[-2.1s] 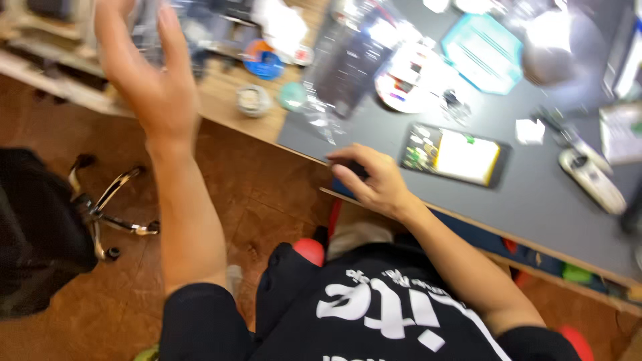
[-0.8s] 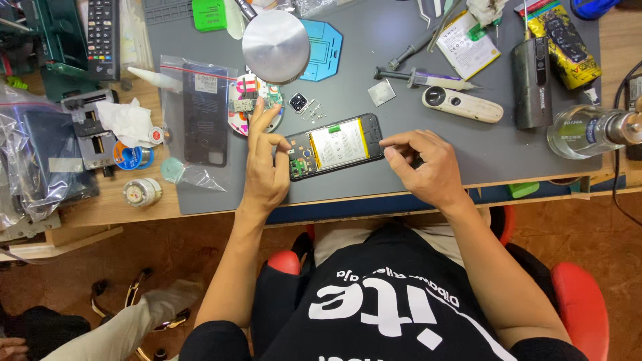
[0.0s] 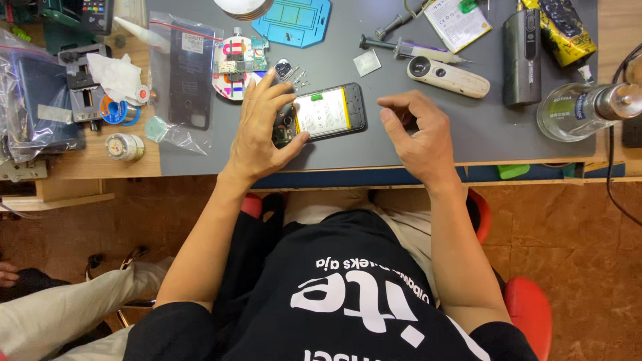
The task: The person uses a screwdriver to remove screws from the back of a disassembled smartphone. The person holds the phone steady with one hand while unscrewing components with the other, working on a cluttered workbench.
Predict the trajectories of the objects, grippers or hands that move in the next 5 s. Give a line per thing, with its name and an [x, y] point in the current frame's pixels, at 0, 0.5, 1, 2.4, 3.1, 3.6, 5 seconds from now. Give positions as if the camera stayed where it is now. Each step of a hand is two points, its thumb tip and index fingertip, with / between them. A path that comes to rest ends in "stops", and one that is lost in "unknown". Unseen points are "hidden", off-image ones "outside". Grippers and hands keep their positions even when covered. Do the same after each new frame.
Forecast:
grey precision screwdriver: [397, 22] [397, 22] [397, 22] [428, 23] [408, 112] [404, 115] [384, 112]
left hand: [312, 133]/[295, 97] [286, 86]/[284, 75] [306, 74]/[300, 76] [307, 77]/[297, 60] [326, 127]/[324, 112] [332, 126]/[323, 117] [330, 125]/[333, 125]
right hand: [385, 108]/[380, 103] [378, 107]/[376, 98] [380, 105]/[374, 100] [394, 24]/[396, 21] [368, 103]/[398, 90] [360, 117]/[402, 101] [353, 116]/[354, 99]

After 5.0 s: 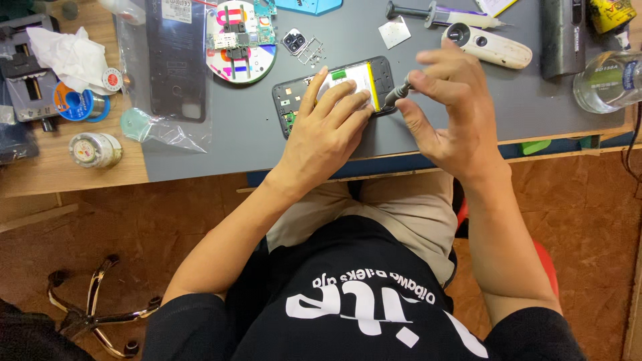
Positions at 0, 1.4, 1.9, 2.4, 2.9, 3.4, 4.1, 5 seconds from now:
grey precision screwdriver: [400, 91] [446, 68] [450, 57] [473, 90] [453, 117] [433, 70] [418, 87] [411, 99]
left hand: [362, 110]/[365, 110] [327, 45]/[316, 47] [342, 42]/[338, 40] [385, 119]/[377, 103] [386, 107]/[391, 95] [383, 118]/[370, 63] [380, 119]/[373, 73] [384, 118]/[369, 70]
right hand: [403, 99]/[417, 79] [439, 81]/[470, 59] [444, 80]/[467, 40] [450, 108]/[546, 67] [436, 124]/[511, 130] [420, 92]/[459, 48] [407, 111]/[435, 69] [411, 111]/[431, 89]

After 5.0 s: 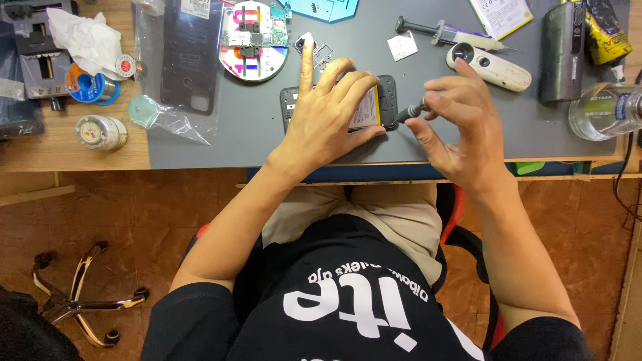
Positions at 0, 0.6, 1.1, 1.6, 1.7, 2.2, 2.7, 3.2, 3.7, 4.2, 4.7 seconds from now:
grey precision screwdriver: [412, 110] [412, 112] [412, 110] [412, 111] [413, 112] [447, 72] [444, 70] [445, 70] [478, 64] [469, 86] [466, 91]
left hand: [385, 126]/[374, 79] [385, 128]/[374, 79] [385, 128]/[374, 80] [385, 127]/[373, 81] [384, 128]/[375, 81] [321, 48]/[313, 51] [337, 61]/[335, 71] [345, 68]/[340, 70] [382, 80]/[368, 75] [391, 110]/[388, 92] [391, 101]/[380, 87]
right hand: [411, 121]/[431, 102] [413, 120]/[428, 106] [413, 124]/[424, 105] [412, 121]/[426, 103] [411, 126]/[428, 106] [441, 92]/[460, 58] [440, 92]/[460, 55] [441, 91]/[462, 53] [469, 77]/[535, 42] [452, 103]/[524, 67] [449, 101]/[526, 85]

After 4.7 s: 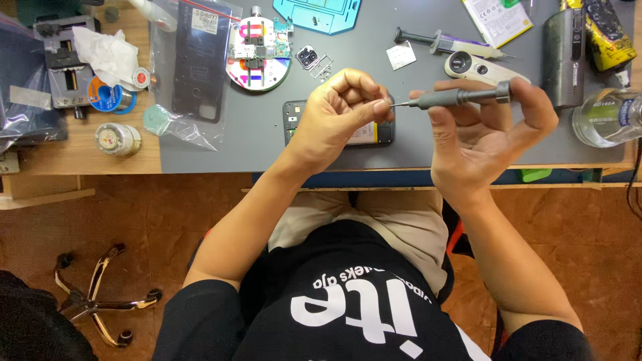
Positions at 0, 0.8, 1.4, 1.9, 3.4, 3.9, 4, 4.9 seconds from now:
grey precision screwdriver: [451, 97] [428, 83] [406, 75] [400, 78] [398, 82] [366, 48] [368, 49] [373, 52]
left hand: [383, 107]/[373, 94] [381, 112]/[382, 79] [382, 148]/[378, 88] [382, 146]/[373, 85] [382, 143]/[373, 102] [314, 71]/[307, 74] [329, 68]/[319, 67] [331, 61]/[319, 65]
right hand: [436, 107]/[507, 90] [421, 97]/[461, 69] [404, 92]/[421, 57] [398, 95]/[414, 62] [396, 96]/[414, 70] [366, 71]/[374, 25] [366, 71]/[376, 27] [374, 72]/[388, 28]

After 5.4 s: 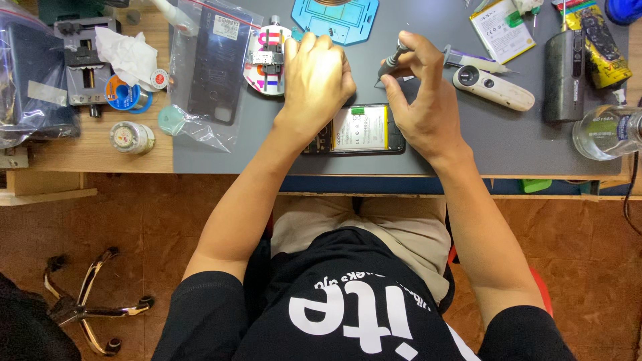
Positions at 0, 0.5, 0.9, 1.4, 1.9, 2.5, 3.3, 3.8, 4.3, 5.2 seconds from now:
grey precision screwdriver: [391, 61] [408, 57] [440, 63] [432, 75] [427, 71] [408, 79] [402, 88] [402, 84] [440, 74] [437, 76]
left hand: [341, 66]/[338, 70] [350, 68]/[349, 70] [368, 88]/[369, 65] [375, 94]/[366, 74] [380, 101]/[380, 67] [381, 154]/[388, 89] [380, 154]/[382, 87] [381, 154]/[381, 85] [347, 80]/[348, 66] [354, 72]/[350, 74]
right hand: [387, 82]/[406, 38] [400, 76]/[430, 33] [419, 82]/[494, 37] [405, 91]/[479, 61] [416, 91]/[463, 50] [404, 103]/[423, 60] [408, 101]/[410, 77] [403, 99]/[411, 74] [435, 90]/[451, 58] [431, 94]/[451, 57]

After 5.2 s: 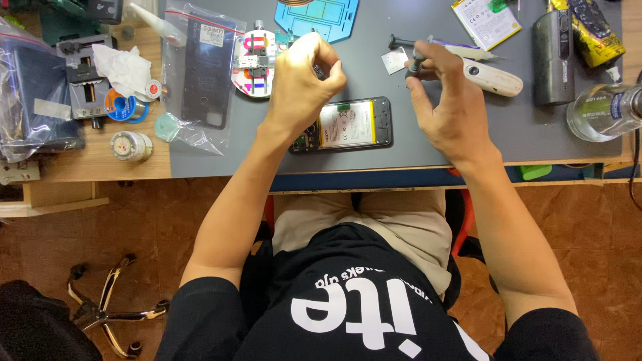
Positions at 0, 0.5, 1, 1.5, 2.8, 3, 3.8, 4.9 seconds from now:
grey precision screwdriver: [415, 66] [451, 88] [422, 109] [416, 82] [396, 98] [395, 98] [427, 76] [420, 72]
left hand: [334, 68]/[329, 70] [366, 104]/[366, 90] [368, 107]/[374, 93] [371, 112]/[372, 79] [369, 147]/[371, 93] [370, 147]/[370, 93] [366, 137]/[364, 92] [328, 77]/[323, 79]
right hand: [412, 85]/[425, 47] [435, 100]/[508, 71] [411, 120]/[461, 112] [410, 100]/[436, 62] [401, 110]/[403, 87] [403, 109]/[400, 86] [424, 87]/[445, 63] [417, 94]/[428, 55]

